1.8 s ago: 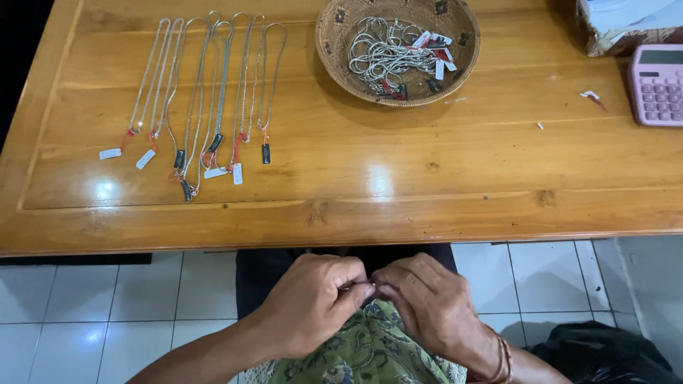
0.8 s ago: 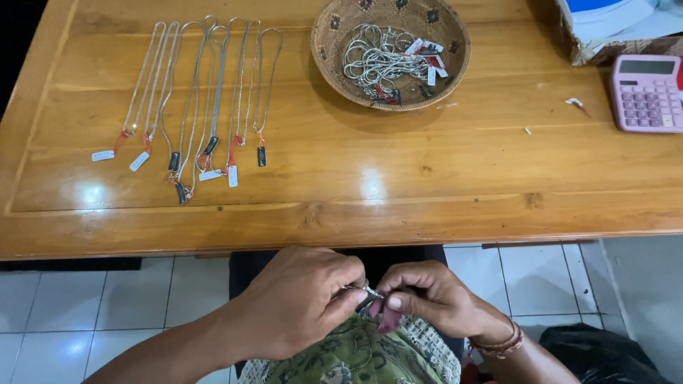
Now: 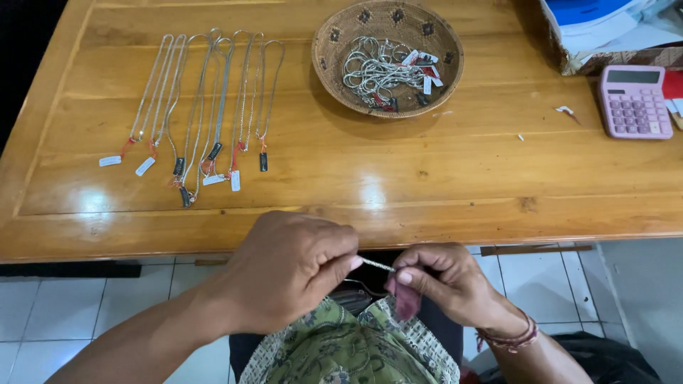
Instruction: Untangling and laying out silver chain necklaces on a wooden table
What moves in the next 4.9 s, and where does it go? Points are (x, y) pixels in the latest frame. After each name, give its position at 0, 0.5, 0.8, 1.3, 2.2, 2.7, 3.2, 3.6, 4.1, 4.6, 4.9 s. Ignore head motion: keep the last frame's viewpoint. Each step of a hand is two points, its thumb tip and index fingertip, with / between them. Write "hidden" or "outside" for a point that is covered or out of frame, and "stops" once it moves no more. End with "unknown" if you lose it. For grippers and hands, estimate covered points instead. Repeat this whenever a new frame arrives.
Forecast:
silver chain necklace with black tag: (374, 267) (381, 213) (350, 257) (354, 247) (344, 185) (344, 179) (349, 185) (357, 139) (363, 167) (357, 160) (353, 154)
small maroon polishing cloth: (403, 297) (386, 236) (375, 231) (374, 215) (407, 204) (358, 192) (365, 145) (432, 137) (420, 159) (426, 179) (390, 198)
left hand: (362, 259)/(325, 270) (373, 203)/(357, 211) (376, 198)/(356, 203) (369, 180)/(339, 198) (313, 104)/(312, 126) (362, 105)/(357, 118) (352, 96)/(332, 130) (296, 121)/(296, 142) (337, 197)/(336, 177) (388, 176)/(386, 188) (396, 174)/(388, 186)
right hand: (401, 278)/(391, 286) (396, 228)/(378, 224) (384, 221)/(376, 197) (388, 207)/(381, 206) (411, 192)/(404, 203) (362, 197)/(355, 191) (378, 147)/(374, 141) (452, 134)/(446, 132) (427, 155)/(422, 154) (433, 176)/(428, 172) (395, 195)/(391, 195)

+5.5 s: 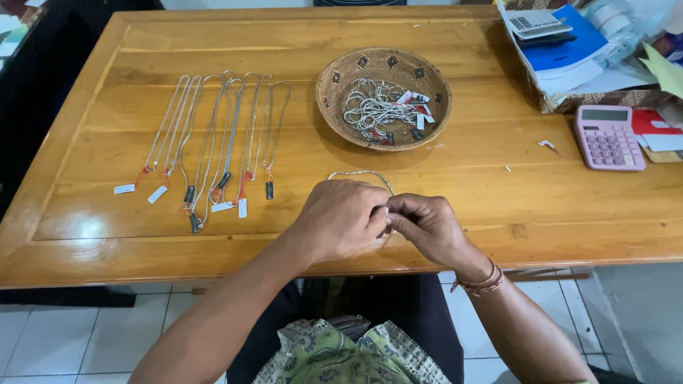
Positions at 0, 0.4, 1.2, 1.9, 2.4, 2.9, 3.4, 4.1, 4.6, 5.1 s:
silver chain necklace with black tag: (363, 187) (362, 189) (363, 194) (348, 197) (353, 214) (345, 212) (361, 236) (319, 234) (368, 224) (345, 218)
small maroon polishing cloth: (386, 222) (383, 220) (399, 226) (381, 242) (398, 237) (381, 257) (408, 251) (382, 252) (421, 222) (406, 237)
left hand: (384, 207)/(370, 220) (377, 205)/(364, 217) (347, 202)/(327, 216) (375, 225)/(367, 241) (344, 226)/(323, 241) (362, 243)/(352, 252) (327, 230)/(320, 240) (376, 233)/(362, 253) (327, 223)/(321, 239) (368, 228)/(369, 239)
right hand: (383, 217)/(377, 211) (391, 218)/(388, 206) (401, 223)/(395, 226) (379, 236)/(374, 237) (399, 230)/(394, 235) (378, 249)/(374, 257) (404, 247)/(399, 251) (377, 244)/(372, 245) (421, 214)/(417, 217) (404, 229)/(398, 230)

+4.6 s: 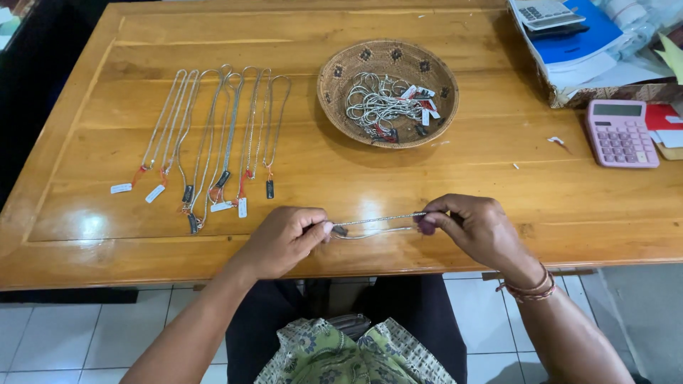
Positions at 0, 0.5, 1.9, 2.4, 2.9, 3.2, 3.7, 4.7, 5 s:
silver chain necklace with black tag: (370, 226) (346, 220) (368, 257) (368, 234) (371, 244) (358, 229) (291, 180) (306, 178) (309, 176)
small maroon polishing cloth: (425, 224) (409, 240) (394, 246) (397, 233) (377, 237) (376, 239) (355, 231) (399, 178) (398, 179)
left hand: (327, 225)/(321, 242) (371, 230)/(372, 242) (386, 213)/(358, 235) (374, 208)/(356, 226) (381, 207)/(367, 222) (356, 181)/(332, 214) (220, 125)/(257, 127) (300, 92)/(309, 89) (287, 103)/(296, 97)
right hand: (425, 216)/(421, 218) (407, 231)/(401, 232) (385, 241)/(382, 240) (401, 232)/(386, 227) (384, 225)/(373, 210) (367, 235)/(364, 232) (365, 228)/(357, 218) (404, 169)/(397, 170) (406, 168)/(400, 171)

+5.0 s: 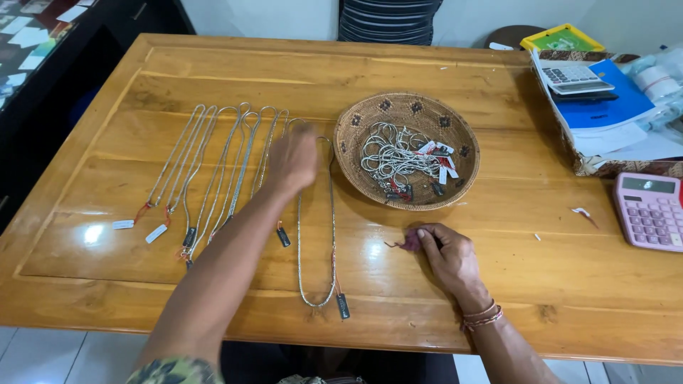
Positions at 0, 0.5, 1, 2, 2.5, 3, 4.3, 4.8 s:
silver chain necklace with black tag: (317, 224) (318, 206) (321, 188) (317, 178) (294, 189) (298, 194) (312, 177) (312, 177)
left hand: (302, 150)/(312, 143) (299, 126)/(303, 125) (304, 141)/(314, 136) (339, 254)/(335, 214) (295, 266)/(295, 244) (299, 288)/(297, 262) (303, 120)/(298, 127) (311, 123)/(308, 108)

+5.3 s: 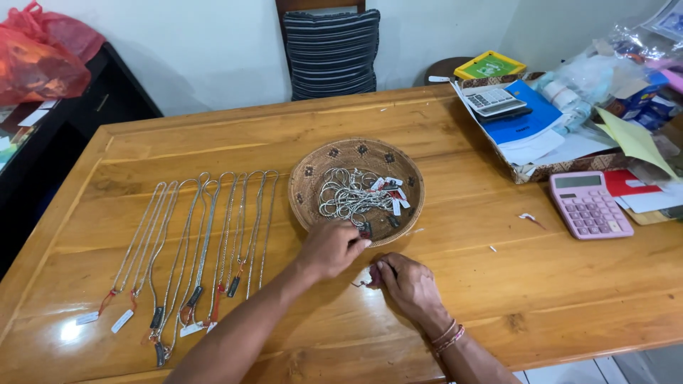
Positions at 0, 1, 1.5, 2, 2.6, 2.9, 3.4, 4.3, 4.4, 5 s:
small maroon polishing cloth: (375, 276) (384, 280) (382, 279) (391, 274) (418, 292) (390, 330) (469, 325) (497, 311) (512, 304) hidden
silver chain necklace with white tag: hidden (373, 188) (387, 165) (392, 137) (343, 203) (340, 339) (393, 363) (405, 361) (397, 355) (396, 314)
round woven basket: (356, 192) (356, 192) (356, 192) (356, 192) (356, 192) (356, 192) (356, 192) (381, 187) (386, 195) (397, 199)
left hand: (370, 242)/(349, 251) (363, 171)/(365, 184) (389, 120)/(387, 128) (373, 57)/(374, 55) (284, 82)/(307, 85) (371, 171)/(380, 177) (403, 317)/(410, 281) (365, 226)/(339, 197) (348, 270)/(385, 252) (311, 354)/(313, 362)
right hand: (380, 263)/(377, 275) (382, 275)/(374, 285) (380, 276)/(374, 286) (371, 274)/(383, 288) (413, 279)/(401, 283) (355, 352)/(357, 300) (412, 312)/(422, 326) (434, 281)/(438, 288) (437, 269)/(437, 272) (484, 257)/(495, 271)

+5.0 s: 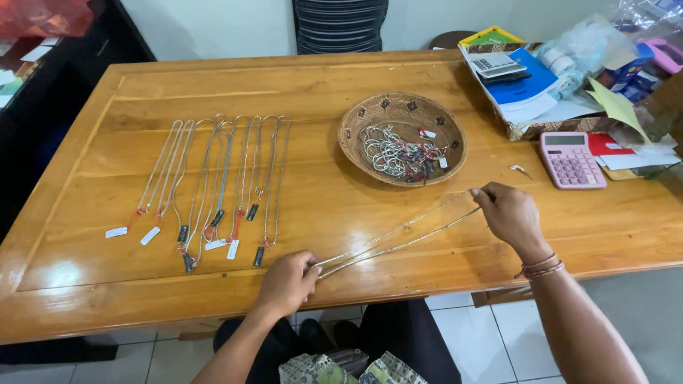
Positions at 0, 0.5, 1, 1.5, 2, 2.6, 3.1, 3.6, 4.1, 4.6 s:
small maroon polishing cloth: hidden hidden hidden hidden (445, 242) (322, 254) (317, 262) (317, 254) (319, 252) (325, 245)
round woven basket: (402, 139) (402, 139) (390, 132) (365, 126) stops
left hand: (319, 267)/(320, 274) (330, 264)/(322, 261) (324, 273)/(321, 266) (313, 277)/(310, 261) (309, 282)/(313, 266) (322, 289)/(322, 269) (325, 292)/(320, 271) stops
right hand: (474, 192)/(483, 206) (437, 210)/(439, 198) (398, 176)/(400, 179) (386, 209)/(389, 201) (428, 233)/(430, 236) (326, 258)/(325, 252) (315, 257)/(313, 259) (315, 247)/(317, 252) (318, 245)/(320, 252) (327, 240)/(327, 244)

